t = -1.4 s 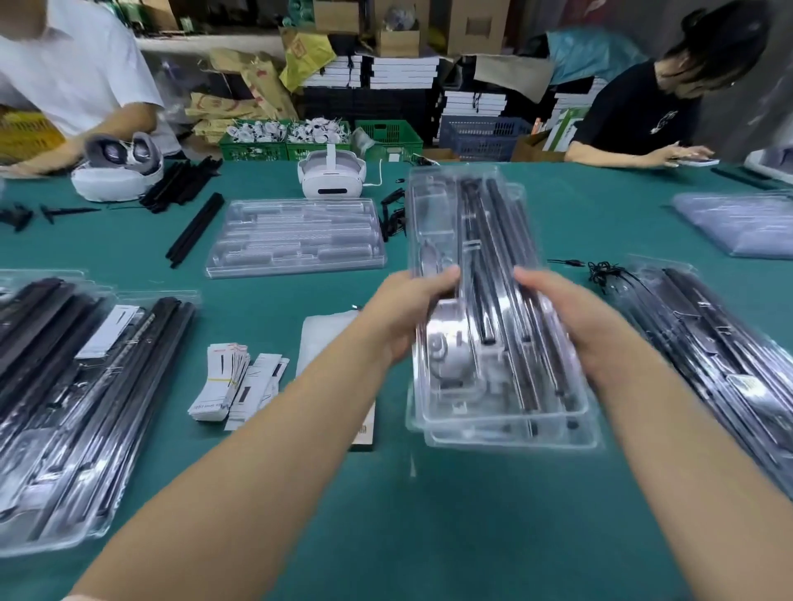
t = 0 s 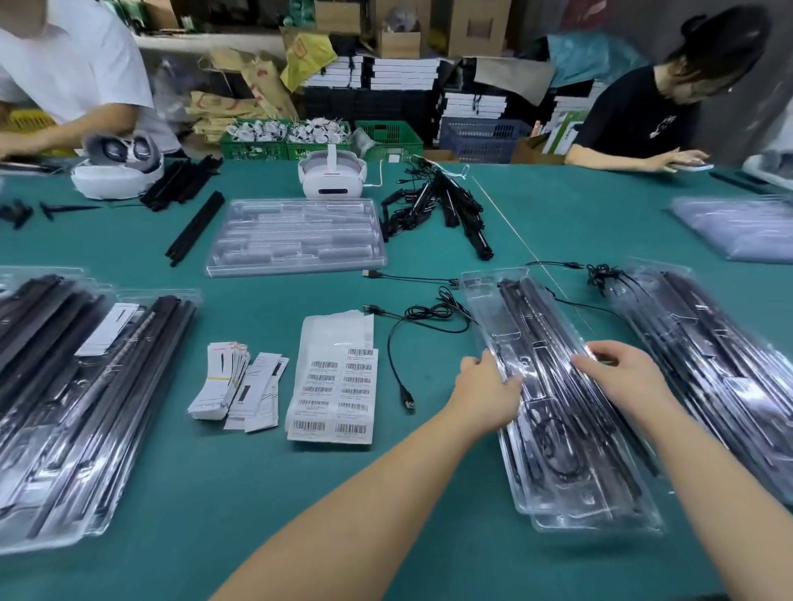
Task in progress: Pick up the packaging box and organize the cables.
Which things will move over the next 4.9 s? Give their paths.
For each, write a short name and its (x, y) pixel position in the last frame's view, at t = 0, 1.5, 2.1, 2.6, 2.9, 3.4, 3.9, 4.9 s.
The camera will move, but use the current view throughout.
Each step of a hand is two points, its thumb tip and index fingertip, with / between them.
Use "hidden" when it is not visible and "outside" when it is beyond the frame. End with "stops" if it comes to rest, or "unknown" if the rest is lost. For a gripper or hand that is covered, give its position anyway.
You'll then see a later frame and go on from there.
clear blister pack with black rods: (545, 390) (566, 166) (431, 378) (461, 419) (451, 427) stops
clear blister pack with black rods: (567, 415) (564, 397) stops
black USB cable: (428, 316) (417, 134) (241, 306) (279, 344) (299, 333) (326, 292) (365, 321) (383, 317)
left hand: (518, 370)/(493, 367) (443, 268)/(393, 229) (254, 248)/(248, 238) (227, 323)/(241, 329) (252, 304)/(263, 308) (296, 261)/(307, 258) (322, 317)/(333, 295) (331, 343)/(331, 317)
right hand: (569, 357)/(580, 347) (574, 147)/(549, 155) (433, 367)/(429, 337) (446, 399)/(478, 353) (445, 399)/(467, 358) (308, 302)/(306, 302) (350, 313)/(335, 314) (360, 301)/(351, 312)

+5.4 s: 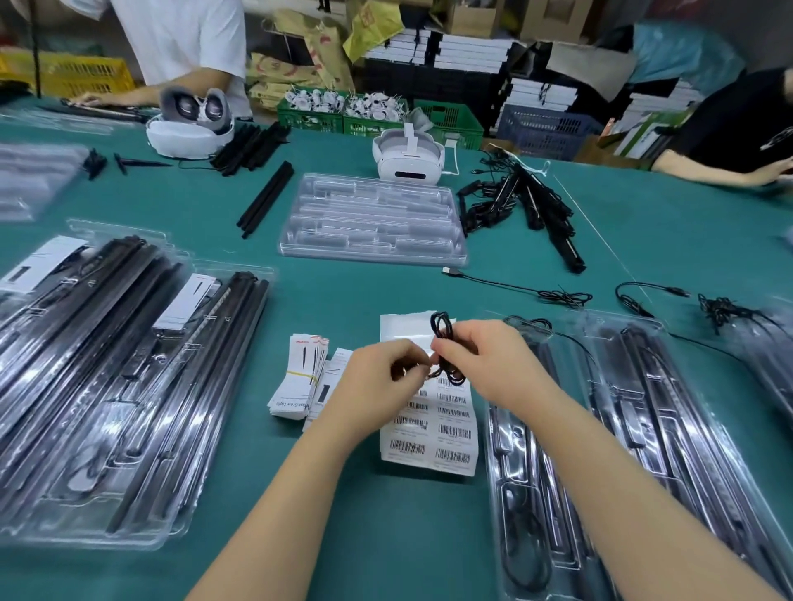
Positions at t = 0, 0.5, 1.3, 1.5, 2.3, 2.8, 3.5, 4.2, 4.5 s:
black USB cable: (446, 347) (461, 343) (447, 337) (453, 334) (443, 331) (439, 350) (446, 348) (446, 345) (458, 344)
left hand: (420, 368)/(433, 371) (412, 344)/(425, 337) (429, 354)/(444, 341) (452, 368)/(449, 335) (410, 339)/(423, 330) (405, 336)/(417, 322) (429, 363)/(428, 365) (433, 348)/(439, 353) (451, 349)/(470, 340)
right hand: (434, 340)/(438, 358) (455, 332)/(446, 347) (437, 329)/(433, 344) (443, 327)/(437, 337) (430, 343)/(427, 325) (438, 352)/(440, 344) (443, 353)/(440, 351) (446, 363)/(433, 352) (458, 353)/(444, 348)

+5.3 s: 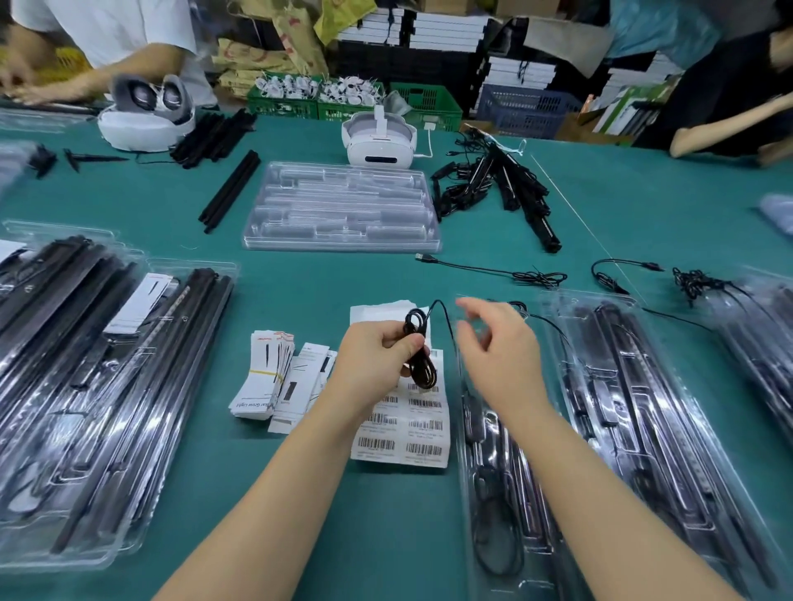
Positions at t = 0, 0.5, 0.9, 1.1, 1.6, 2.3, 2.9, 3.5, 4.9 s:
black USB cable: (420, 348) (446, 311) (443, 303) (445, 307) (434, 316) (440, 325) (466, 352) stops
left hand: (416, 338)/(426, 346) (441, 303)/(451, 303) (443, 294)/(451, 291) (443, 300)/(453, 296) (432, 308)/(435, 314) (440, 321)/(434, 322) (474, 342)/(458, 351) (444, 333)/(448, 350) (446, 299)/(440, 304)
right hand: (459, 321)/(453, 300) (454, 298)/(445, 313) (456, 293)/(439, 298) (459, 293)/(443, 282) (438, 389)/(473, 328) (467, 375)/(479, 327) (454, 375)/(475, 332) (452, 377)/(473, 334) (455, 383)/(471, 339)

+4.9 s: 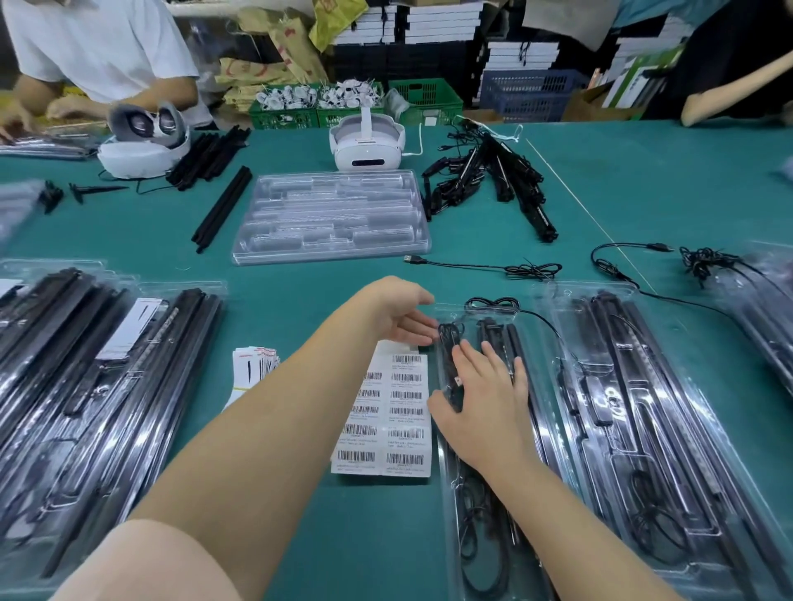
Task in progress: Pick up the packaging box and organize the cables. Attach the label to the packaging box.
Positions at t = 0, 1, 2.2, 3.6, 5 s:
white product label card: hidden hidden (291, 325) (446, 347) (455, 352)
left hand: (429, 302)/(425, 307) (301, 376)/(276, 377) (269, 334)/(264, 347) (426, 339)/(443, 342) (458, 311)/(442, 318)

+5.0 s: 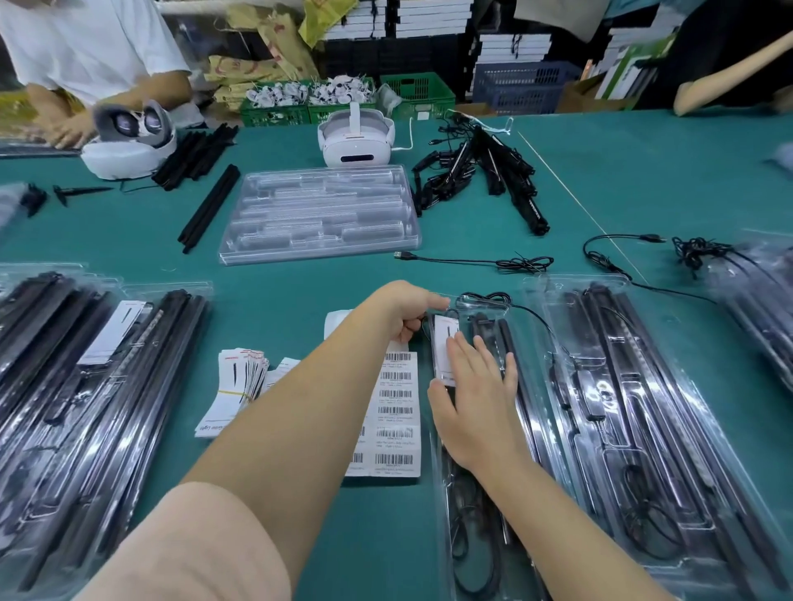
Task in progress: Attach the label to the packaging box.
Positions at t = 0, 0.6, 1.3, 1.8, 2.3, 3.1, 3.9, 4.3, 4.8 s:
left hand: (449, 307)/(433, 314) (447, 285)/(447, 315) (439, 294)/(443, 317) (445, 290)/(436, 314) (425, 308)/(430, 317) (412, 335)/(419, 352) (433, 351)/(430, 348) (434, 342)/(431, 357) (434, 331)/(418, 339)
right hand: (438, 374)/(452, 330) (436, 373)/(453, 329) (435, 375)/(452, 330) (436, 376)/(451, 331) (435, 378)/(450, 332) (431, 378)/(450, 337) (432, 375)/(451, 333) (431, 377)/(451, 334) (412, 391)/(445, 340)

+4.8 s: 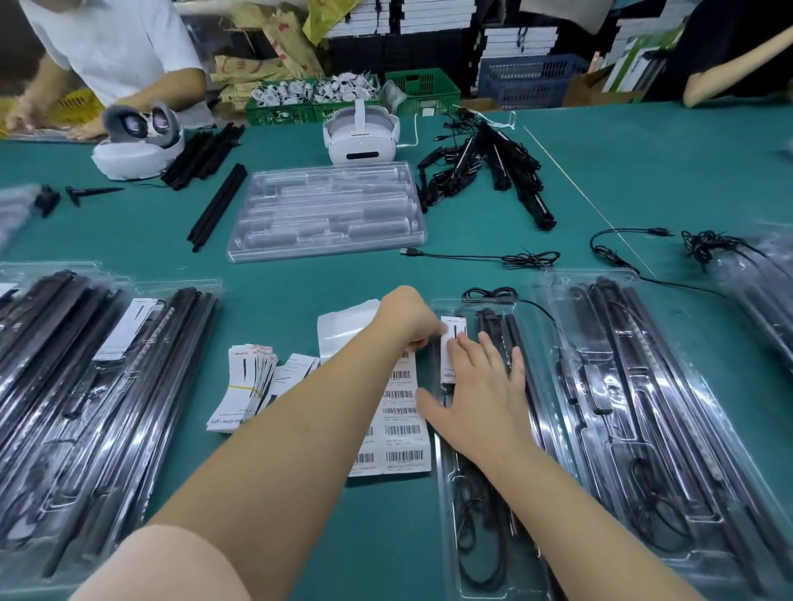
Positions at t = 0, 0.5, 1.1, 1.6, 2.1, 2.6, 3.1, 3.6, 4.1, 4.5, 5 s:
clear blister pack with black rods: (501, 441) (505, 436) (374, 298) (453, 318) (472, 333) (474, 307) (481, 288) (436, 297) (408, 325) (405, 325) (335, 239)
white product label card: (451, 347) (459, 324) (321, 290) (384, 359) (395, 376) (388, 363) (382, 351) (354, 334) (339, 293) (323, 251) (296, 182)
left hand: (441, 326)/(425, 335) (456, 309)/(446, 316) (281, 281)/(283, 292) (349, 382)/(344, 378) (341, 377)/(346, 389) (332, 369)/(338, 380) (321, 357)/(333, 357) (289, 332)/(293, 339) (282, 354)/(289, 375) (265, 341)/(289, 343) (268, 137)/(256, 133)
right hand: (419, 386)/(451, 335) (454, 347)/(454, 322) (410, 362)/(392, 402) (384, 362)/(375, 366) (397, 379)/(387, 377) (392, 367)/(386, 359) (383, 354)/(373, 347) (347, 355)/(329, 364) (314, 373)/(293, 343) (321, 340)/(296, 317) (278, 161)/(278, 147)

